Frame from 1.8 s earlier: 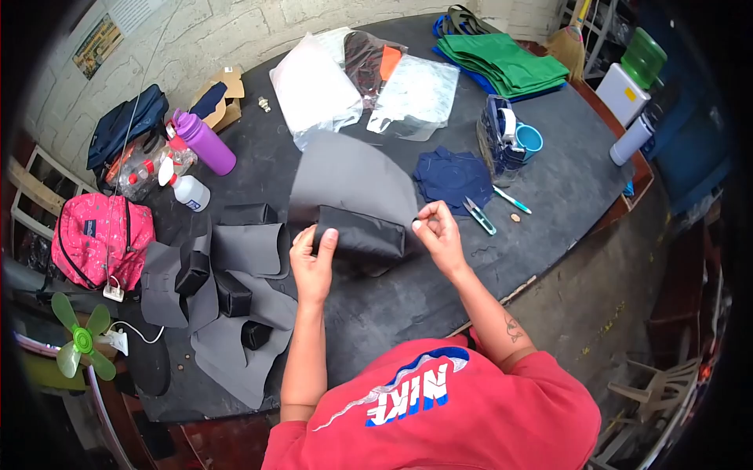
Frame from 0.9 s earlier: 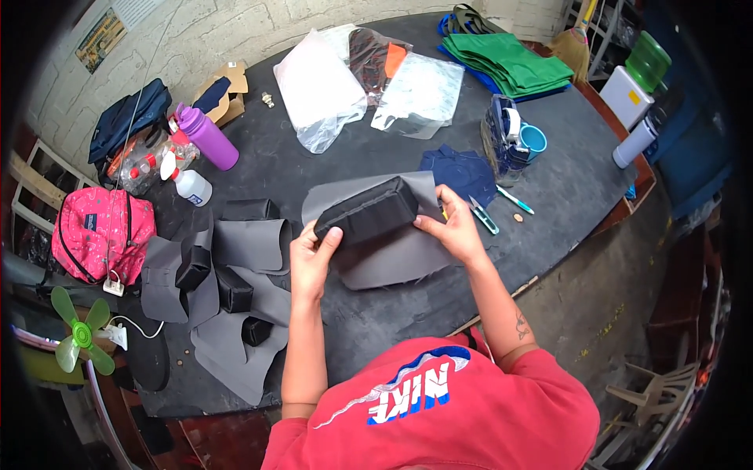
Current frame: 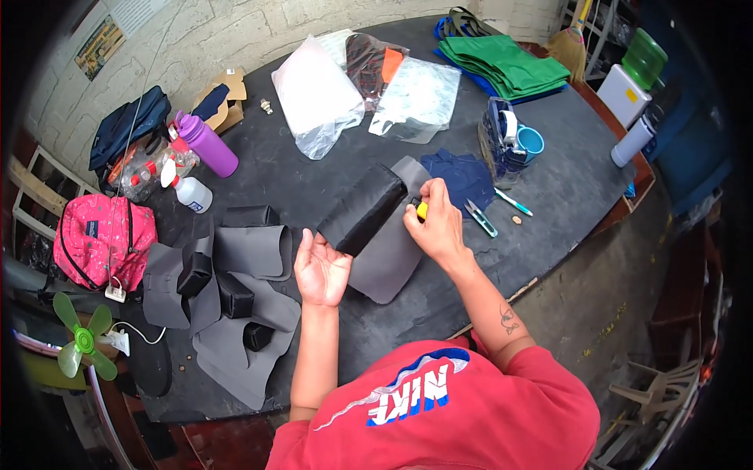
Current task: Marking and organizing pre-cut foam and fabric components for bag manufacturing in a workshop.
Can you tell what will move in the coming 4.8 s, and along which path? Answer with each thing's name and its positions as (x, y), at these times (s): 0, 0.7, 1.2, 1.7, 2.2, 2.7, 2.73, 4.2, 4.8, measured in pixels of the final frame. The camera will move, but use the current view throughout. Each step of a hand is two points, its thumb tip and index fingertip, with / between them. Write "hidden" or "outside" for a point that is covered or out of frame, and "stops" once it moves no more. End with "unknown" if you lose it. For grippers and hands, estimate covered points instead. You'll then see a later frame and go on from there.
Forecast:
gray foam panel with black fabric pocket: (376, 226) (373, 227) (361, 225) stops
yellow lighter: (422, 210) (398, 263) (374, 267) (369, 269) (381, 252) (408, 240) (413, 238) (441, 236) (441, 236)
teal thread snips: (481, 219) (481, 219) (481, 219) (481, 219) (481, 219) (481, 219) (481, 219) hidden (390, 242)
left hand: (303, 229)/(323, 219) (365, 246)/(367, 256) (314, 253)/(341, 243) (317, 251)/(342, 242) (326, 247)/(351, 233) (349, 258)/(345, 254) (350, 260)/(347, 255) (351, 257)/(356, 248) (365, 258)/(362, 255)
right hand: (411, 207)/(427, 192) (384, 264)/(400, 250) (365, 270)/(377, 256) (364, 272)/(370, 253) (374, 253)/(384, 238) (396, 239)/(412, 230) (403, 238)/(418, 230) (370, 253)/(375, 247) (378, 245)/(391, 246)

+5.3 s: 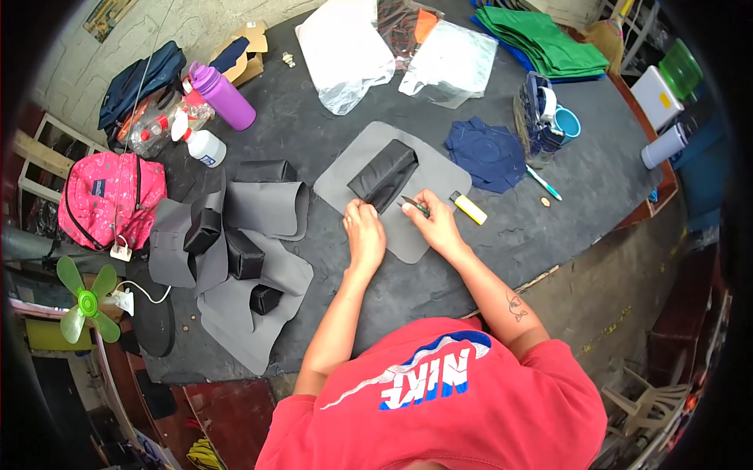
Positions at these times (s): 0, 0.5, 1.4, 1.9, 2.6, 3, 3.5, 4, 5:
gray foam panel with black fabric pocket: (391, 184) (392, 184) (394, 185) (396, 186) (395, 187) (393, 186) (393, 186) (393, 187) (413, 222)
teal thread snips: (416, 207) (416, 208) (399, 219) (400, 219) (404, 222) (399, 222) (397, 224) (479, 182) hidden
left hand: (371, 217)/(367, 208) (379, 217)/(374, 213) (375, 219)/(374, 215) (372, 219)/(373, 214) (379, 218)/(371, 210) (376, 219)/(368, 212) (373, 221)/(368, 213) (379, 227)/(381, 218) (375, 157)/(384, 171)
right hand: (404, 209)/(416, 206) (409, 217)/(416, 204) (400, 227)/(400, 218) (401, 224)/(402, 217) (404, 227)/(404, 218) (397, 227)/(398, 218) (395, 229)/(397, 221) (477, 190)/(483, 178) (422, 152)/(426, 145)

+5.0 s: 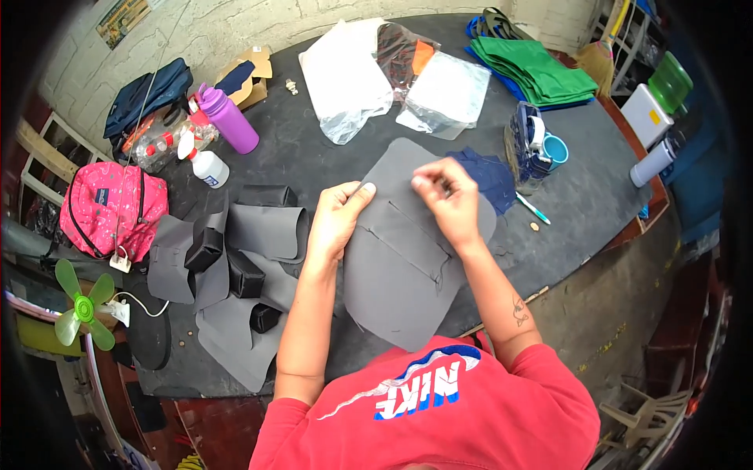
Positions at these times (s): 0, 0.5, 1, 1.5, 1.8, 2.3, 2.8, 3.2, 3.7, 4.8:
gray foam panel with black fabric pocket: (406, 247) (399, 239) (396, 239) (398, 253) (399, 253) (401, 253) (373, 228) (410, 203) (416, 197) (404, 202)
yellow lighter: (467, 231) (467, 231) (467, 231) (467, 231) (467, 231) (464, 230) (462, 230) (460, 216) (433, 221) (413, 249)
teal thread snips: hidden hidden hidden (417, 212) (430, 217) (444, 226) (468, 221) (483, 217) stops
left hand: (372, 187)/(380, 199) (385, 197)/(391, 192) (385, 203)/(390, 197) (381, 205)/(386, 204) (385, 206)/(392, 205) (383, 208)/(388, 206) (364, 193)/(373, 160) (388, 198)/(409, 178) (396, 201)/(419, 183) (381, 240)/(388, 218)
right hand: (416, 182)/(419, 175) (407, 196)/(410, 200) (404, 205)/(407, 207) (414, 219)/(418, 203) (409, 221)/(412, 206) (436, 200)/(433, 207) (465, 216)/(480, 203) (449, 222)/(460, 206) (418, 209)/(430, 207) (395, 245)/(410, 238)

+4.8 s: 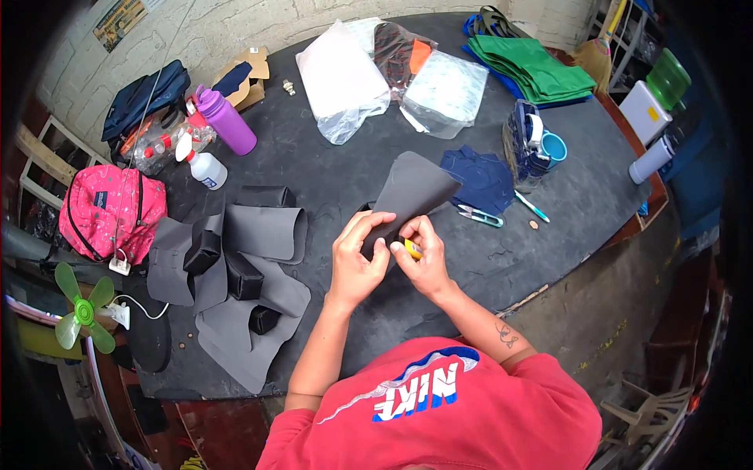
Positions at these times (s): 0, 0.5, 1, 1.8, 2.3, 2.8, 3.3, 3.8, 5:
gray foam panel with black fabric pocket: (402, 202) (399, 207) (393, 218) (392, 258) (392, 259) (389, 252) (389, 252) (387, 244) (389, 244)
yellow lighter: (412, 249) (406, 250) (419, 257) (473, 244) (463, 249) (479, 245) stops
teal thread snips: (481, 216) (481, 216) (481, 216) (481, 216) (481, 216) (473, 214) (447, 243) hidden (407, 269)
left hand: (380, 240)/(387, 218) (362, 243)/(383, 224) (377, 240)/(372, 213) (347, 300)/(349, 289) (380, 303)/(381, 299) (383, 295)/(383, 289) (380, 287)/(380, 284) (369, 288)/(380, 265) (387, 283)/(384, 281)
right hand: (394, 245)/(409, 238) (391, 248)/(405, 238) (419, 231)/(413, 237) (462, 252)/(466, 235) (457, 259)/(466, 237) (477, 225)/(481, 215) (448, 240)/(448, 235) (399, 280)/(408, 273) (403, 277)/(415, 271)

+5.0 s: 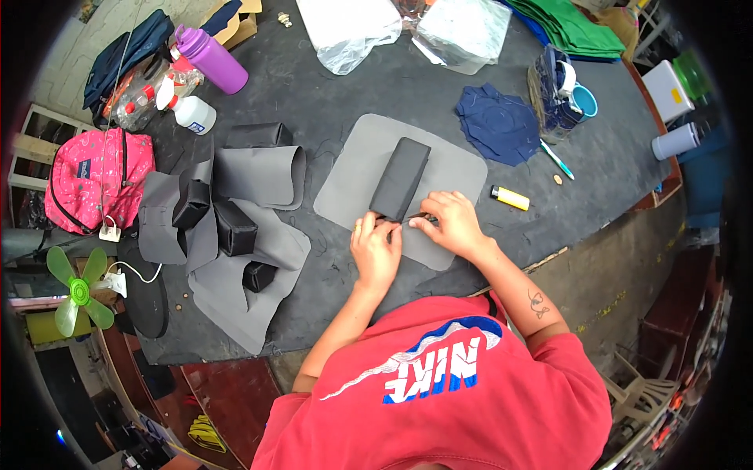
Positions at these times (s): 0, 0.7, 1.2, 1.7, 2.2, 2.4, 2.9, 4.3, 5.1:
teal thread snips: (422, 217) hidden hidden (415, 235) (417, 216) (426, 217) (434, 212) (433, 225) (435, 215)
left hand: (396, 230)/(393, 227) (380, 200)/(373, 215) (380, 197)/(378, 213) (379, 200)/(374, 217) (398, 230)/(397, 225) (401, 222)/(397, 220) (376, 222)/(375, 223) (386, 220)/(387, 212) (372, 237)/(374, 220)
right hand: (415, 224)/(429, 218) (409, 225)/(423, 221) (409, 224)/(417, 215) (414, 246)/(423, 232) (419, 225)/(424, 217) (420, 220)/(428, 214) (430, 219)/(435, 205) (416, 235)/(423, 215) (422, 221)/(431, 204)

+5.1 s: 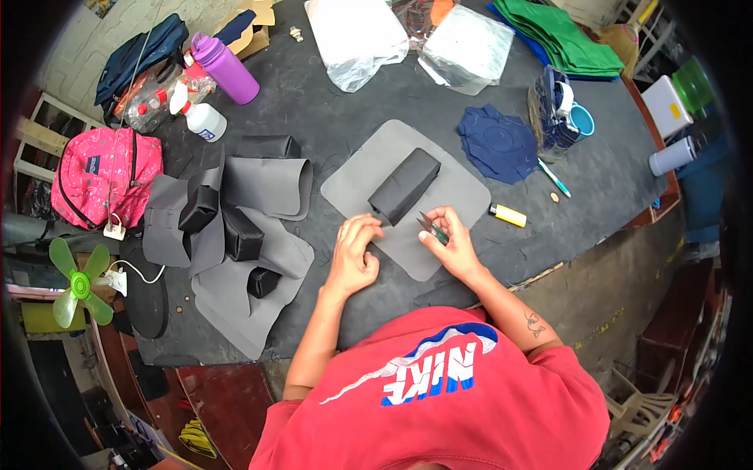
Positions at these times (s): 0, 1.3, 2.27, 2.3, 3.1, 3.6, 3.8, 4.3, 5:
gray foam panel with black fabric pocket: (405, 193) (407, 153) (421, 158) (423, 158) (431, 163) (441, 169) (446, 174) (429, 171) (423, 165)
teal thread snips: (434, 230) (439, 189) (440, 191) (441, 191) (452, 200) (454, 207) (454, 205) (453, 227) (453, 254)
left hand: (373, 249)/(377, 234) (393, 172)/(382, 182) (406, 181)/(396, 182) (407, 181)/(397, 182) (413, 189)/(406, 187) (424, 193)/(416, 191) (431, 199)/(421, 196) (415, 196)/(406, 196) (430, 208)/(417, 190)
right hand: (422, 235)/(431, 220) (418, 185)/(422, 181) (429, 194)/(447, 191) (429, 194)/(448, 191) (439, 202)/(457, 201) (445, 210)/(463, 203) (447, 210)/(465, 203) (460, 198)/(459, 203) (444, 216)/(447, 222)

